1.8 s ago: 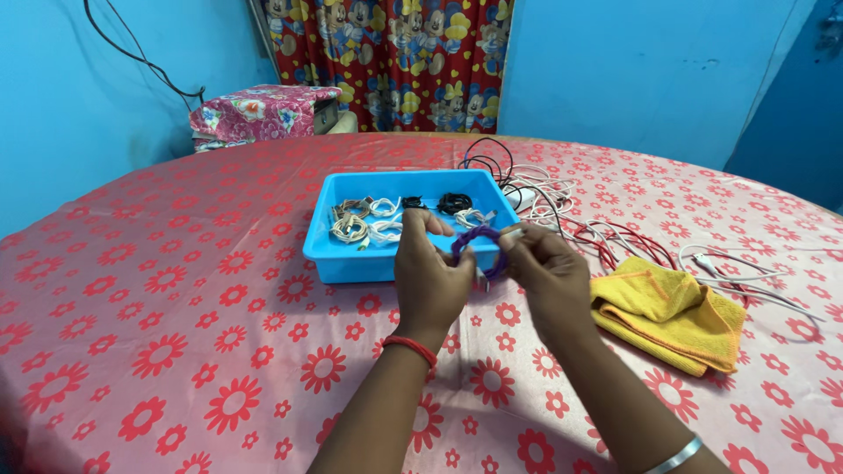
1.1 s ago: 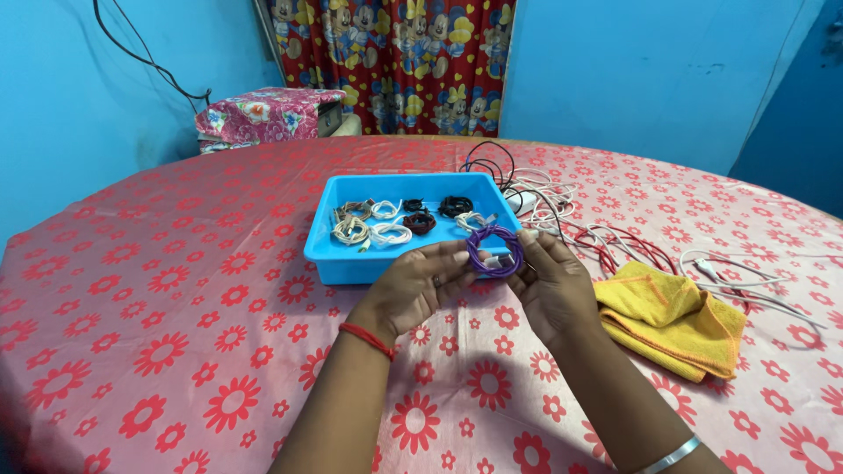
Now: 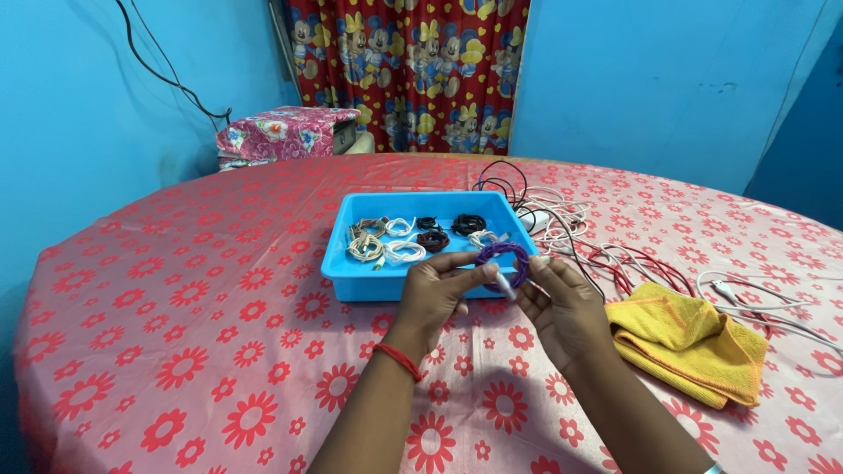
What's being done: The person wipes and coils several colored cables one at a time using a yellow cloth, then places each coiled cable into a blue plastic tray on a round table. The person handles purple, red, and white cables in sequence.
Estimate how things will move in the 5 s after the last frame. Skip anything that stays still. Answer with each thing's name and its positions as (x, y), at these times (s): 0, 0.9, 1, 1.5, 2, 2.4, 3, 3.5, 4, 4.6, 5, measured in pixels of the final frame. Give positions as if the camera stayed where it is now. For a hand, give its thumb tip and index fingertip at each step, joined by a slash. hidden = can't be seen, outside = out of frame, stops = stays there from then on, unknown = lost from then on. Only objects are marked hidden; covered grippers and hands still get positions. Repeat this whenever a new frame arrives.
purple cable: (503, 265) (491, 270) (473, 273) (507, 265) (492, 253) (494, 235) (481, 229) (462, 235) stops
red cable: (643, 267) (643, 267) (643, 267) (643, 267) (643, 267) (643, 267) (643, 267) (643, 267) (625, 259) (554, 288) (538, 277)
left hand: (489, 270)/(488, 260) (483, 262)/(473, 258) (468, 266)/(454, 254) (491, 275)/(493, 283) (462, 242)/(441, 269) (443, 254)/(442, 265) (469, 260)/(461, 264) (458, 272)/(456, 262) (515, 296)/(520, 289) (552, 314)/(551, 305) (514, 271)/(528, 272)
right hand: (540, 265)/(540, 264) (528, 266)/(525, 265) (509, 275)/(509, 273) (545, 255)/(541, 254) (531, 249)/(528, 251) (510, 217)/(516, 220) (511, 230)/(506, 232) (617, 269)/(619, 261) (632, 280)/(637, 282) (552, 291)/(543, 282) (554, 317)/(546, 289)

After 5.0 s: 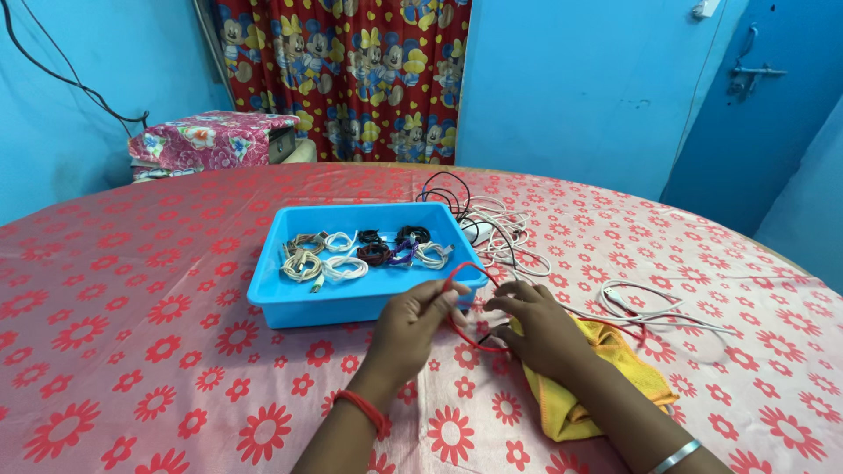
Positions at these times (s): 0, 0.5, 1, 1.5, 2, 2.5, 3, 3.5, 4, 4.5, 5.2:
red cable: (474, 305) (462, 291) (453, 309) (445, 283) (405, 326) (388, 332) (383, 336) (381, 325) (363, 326) (372, 315) (401, 300)
yellow cloth: (593, 382) (593, 382) (593, 382) (593, 382) (593, 382) (602, 389) (604, 378) (504, 322) (459, 343) (496, 325) (472, 378)
left hand: (454, 292)/(468, 292) (363, 256)/(384, 271) (367, 264)/(394, 263) (334, 277)/(333, 256) (450, 284)/(459, 282) (444, 302)/(452, 289) (446, 295)/(462, 298) (462, 305)/(476, 313) (472, 321)/(477, 306) (446, 288)/(452, 286) (452, 292)/(450, 305)
right hand: (497, 335)/(488, 306) (550, 301)/(549, 292) (512, 325)/(510, 313) (551, 293)/(545, 281) (499, 328)/(462, 292) (558, 368)/(566, 329) (567, 349)/(563, 320) (526, 265)/(501, 274) (481, 293)/(465, 282) (519, 279)/(505, 269) (470, 325)/(466, 293)

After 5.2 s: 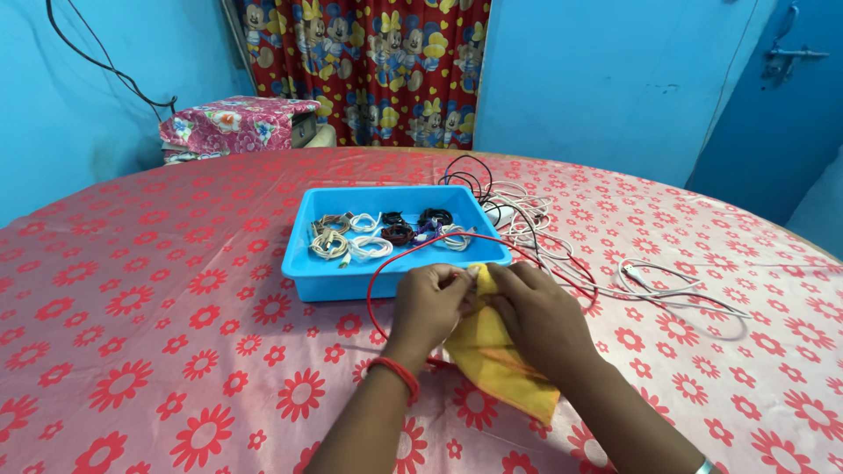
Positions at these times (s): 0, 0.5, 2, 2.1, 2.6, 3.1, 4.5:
red cable: (441, 263) (503, 239) (496, 240) (490, 239) (448, 252) (367, 309) (305, 322)
yellow cloth: (498, 349) (563, 300) (587, 274) (580, 274) (580, 274) (552, 282) (516, 315)
left hand: (478, 268)/(476, 281) (430, 233)/(423, 239) (437, 255)/(433, 243) (451, 263)/(446, 236) (448, 256)/(446, 255) (487, 280)/(483, 282) (504, 313)/(511, 298)
right hand: (496, 300)/(492, 270) (577, 253)/(583, 240) (605, 250)/(608, 230) (590, 256)/(590, 234) (594, 256)/(597, 236) (530, 283)/(523, 258) (512, 278)/(499, 264)

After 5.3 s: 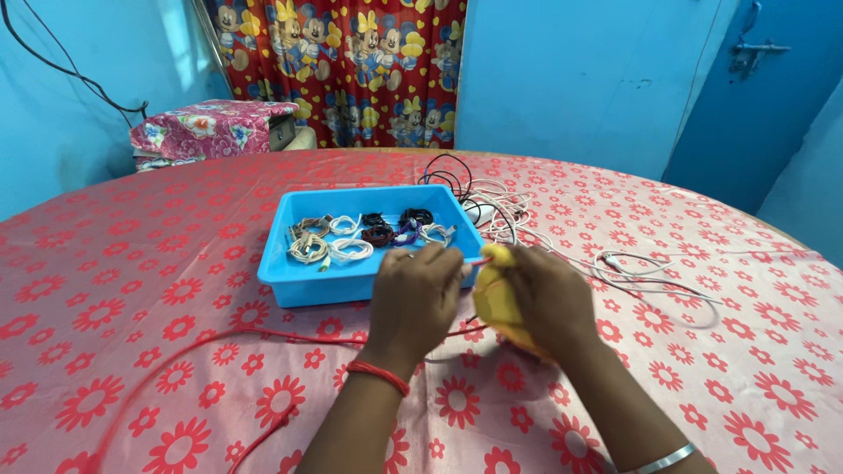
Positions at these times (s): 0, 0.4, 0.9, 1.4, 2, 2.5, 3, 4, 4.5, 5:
red cable: (290, 337) (438, 322) (373, 319) (447, 305) (466, 224) (436, 236) (388, 300) (404, 240) (417, 331) (495, 256)
yellow cloth: (501, 298) (541, 279) (485, 287) (526, 274) (556, 272) (548, 270) (507, 290) (587, 293) (608, 304) (608, 304)
left hand: (464, 269)/(454, 269) (432, 245)/(411, 199) (461, 267)/(461, 266) (443, 261)/(438, 257) (415, 250)/(409, 245) (419, 246)/(411, 255) (449, 272)/(453, 215) (389, 243)/(382, 262) (468, 280)/(466, 294) (478, 267)/(478, 238)
right hand: (508, 272)/(505, 256) (552, 250)/(554, 231) (501, 268)/(497, 244) (540, 252)/(542, 230) (570, 240)/(577, 221) (557, 245)/(560, 225) (504, 273)/(497, 243) (592, 260)/(600, 248) (512, 254)/(494, 254) (527, 269)/(514, 273)

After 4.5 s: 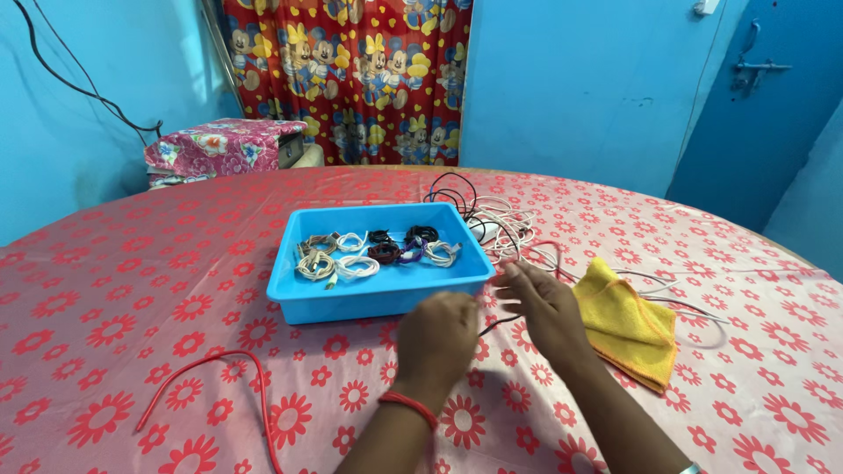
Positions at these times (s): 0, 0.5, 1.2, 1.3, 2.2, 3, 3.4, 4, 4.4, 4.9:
red cable: (421, 349) (498, 275) (499, 273) (506, 268) (458, 329) (459, 297) (468, 303) (459, 283) (412, 264) (416, 261)
left hand: (472, 298)/(470, 312) (481, 286)/(481, 258) (483, 283)/(481, 297) (480, 282)/(486, 304) (453, 271)/(461, 287) (442, 256)/(474, 262) (460, 268)/(480, 277) (446, 256)/(479, 262) (412, 252)/(428, 261) (398, 235)/(439, 249)
right hand: (514, 272)/(497, 272) (529, 288)/(517, 291) (564, 269)/(546, 286) (556, 265)/(545, 270) (469, 343)/(461, 336) (472, 325)/(464, 317) (490, 300)/(479, 291) (483, 284)/(470, 266) (440, 329)/(419, 313) (451, 216)/(444, 204)

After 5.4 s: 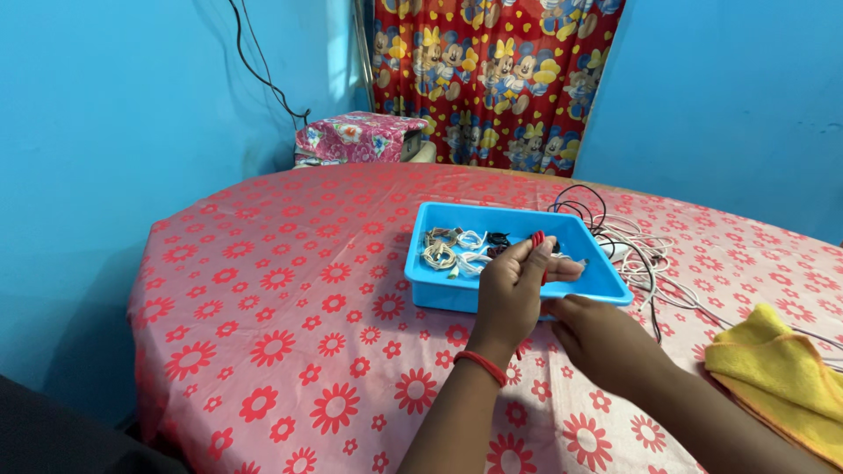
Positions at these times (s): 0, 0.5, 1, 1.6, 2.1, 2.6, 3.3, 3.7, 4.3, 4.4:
red cable: (540, 259) (563, 278) (567, 290) (573, 294) (569, 303) (558, 312) (581, 329) (570, 309) (571, 322) (575, 322)
left hand: (544, 241)/(562, 247) (558, 263)/(563, 301) (544, 250)/(560, 287) (552, 259)/(560, 297) (573, 272)/(566, 300) (559, 265)/(550, 295) (604, 314)/(593, 293) (583, 286)/(577, 282) (558, 285)/(567, 320) (554, 286)/(565, 317)
right hand: (554, 327)/(544, 312) (598, 283)/(584, 263) (585, 296)/(563, 281) (590, 302)/(576, 290) (572, 316)/(578, 296) (576, 316)/(566, 290) (607, 300)/(591, 310) (587, 304)/(573, 297) (584, 315)/(584, 290) (586, 316)/(585, 288)

